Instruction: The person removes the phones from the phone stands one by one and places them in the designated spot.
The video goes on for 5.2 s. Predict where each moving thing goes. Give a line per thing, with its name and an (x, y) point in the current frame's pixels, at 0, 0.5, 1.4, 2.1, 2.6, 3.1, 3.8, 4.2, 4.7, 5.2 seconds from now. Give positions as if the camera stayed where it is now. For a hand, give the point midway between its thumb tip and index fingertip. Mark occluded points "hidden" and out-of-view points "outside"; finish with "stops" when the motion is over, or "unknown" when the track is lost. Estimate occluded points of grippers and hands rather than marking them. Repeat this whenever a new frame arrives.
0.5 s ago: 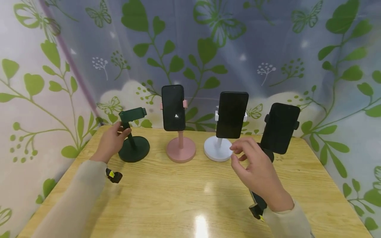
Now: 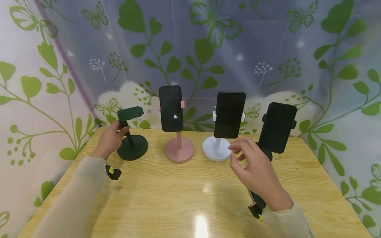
pink phone stand: (179, 138) (179, 138) (179, 138) (179, 138) (179, 138) (181, 138) (180, 145) (185, 169) (204, 190) (204, 190)
black smartphone: (171, 108) (171, 108) (171, 108) (171, 108) (171, 108) (171, 109) (181, 118) (191, 133) (211, 158) (214, 164)
left hand: (131, 128) (131, 128) (132, 144) (160, 128) (158, 112) (164, 107) (172, 114) (179, 127) (196, 152) (197, 160)
right hand: (229, 151) (228, 153) (230, 152) (232, 152) (234, 150) (227, 151) (221, 145) (219, 145) (229, 153) (229, 158)

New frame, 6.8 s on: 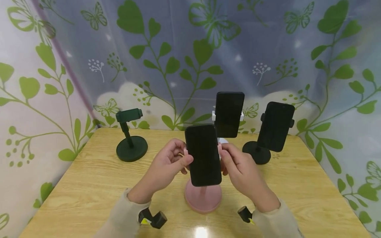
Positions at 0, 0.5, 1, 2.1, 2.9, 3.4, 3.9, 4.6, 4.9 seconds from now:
right hand: (217, 152) (216, 151) (216, 151) (216, 153) (223, 135) (216, 116) (193, 114) (189, 136) (190, 136)

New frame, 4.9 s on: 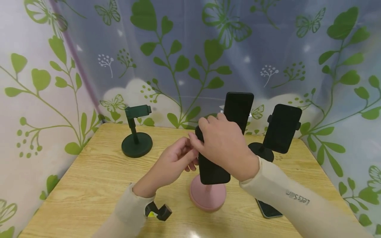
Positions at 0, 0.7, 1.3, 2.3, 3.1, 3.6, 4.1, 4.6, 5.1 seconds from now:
right hand: (201, 134) (203, 135) (204, 136) (203, 137) (206, 140) stops

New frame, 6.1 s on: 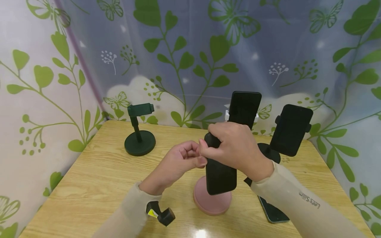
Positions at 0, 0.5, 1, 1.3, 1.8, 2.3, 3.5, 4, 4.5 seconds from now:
pink phone stand: (213, 192) (212, 194) (212, 195) (212, 195) (212, 195) (211, 196) (218, 183) stops
black smartphone: (220, 163) (220, 166) (221, 167) (221, 167) (220, 168) (220, 169) (234, 170) (265, 189) (308, 201)
right hand: (212, 142) (211, 145) (212, 146) (211, 145) (210, 145) (211, 145) (233, 128) (257, 150) (291, 175)

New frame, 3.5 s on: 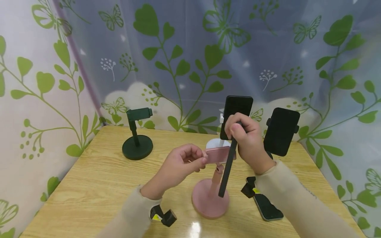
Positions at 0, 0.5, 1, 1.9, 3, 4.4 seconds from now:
black smartphone: (229, 164) (256, 181) (297, 196) (296, 194) (287, 198) (285, 190)
right hand: (228, 128) (249, 148) (282, 173) (279, 172) (267, 174) (240, 166)

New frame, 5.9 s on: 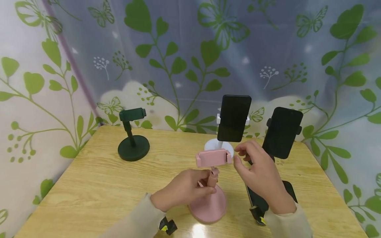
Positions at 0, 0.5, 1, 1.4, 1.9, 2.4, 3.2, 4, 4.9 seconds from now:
pink phone stand: (211, 183) (204, 170) (194, 156) (187, 142) (182, 134) stops
left hand: (213, 184) (207, 170) (197, 154) (190, 141) (185, 132) (184, 130) (186, 135) (211, 144) (221, 134)
right hand: (233, 152) (234, 152) (234, 153) (235, 154) (236, 154) (236, 155) (239, 152) (242, 149) (247, 146)

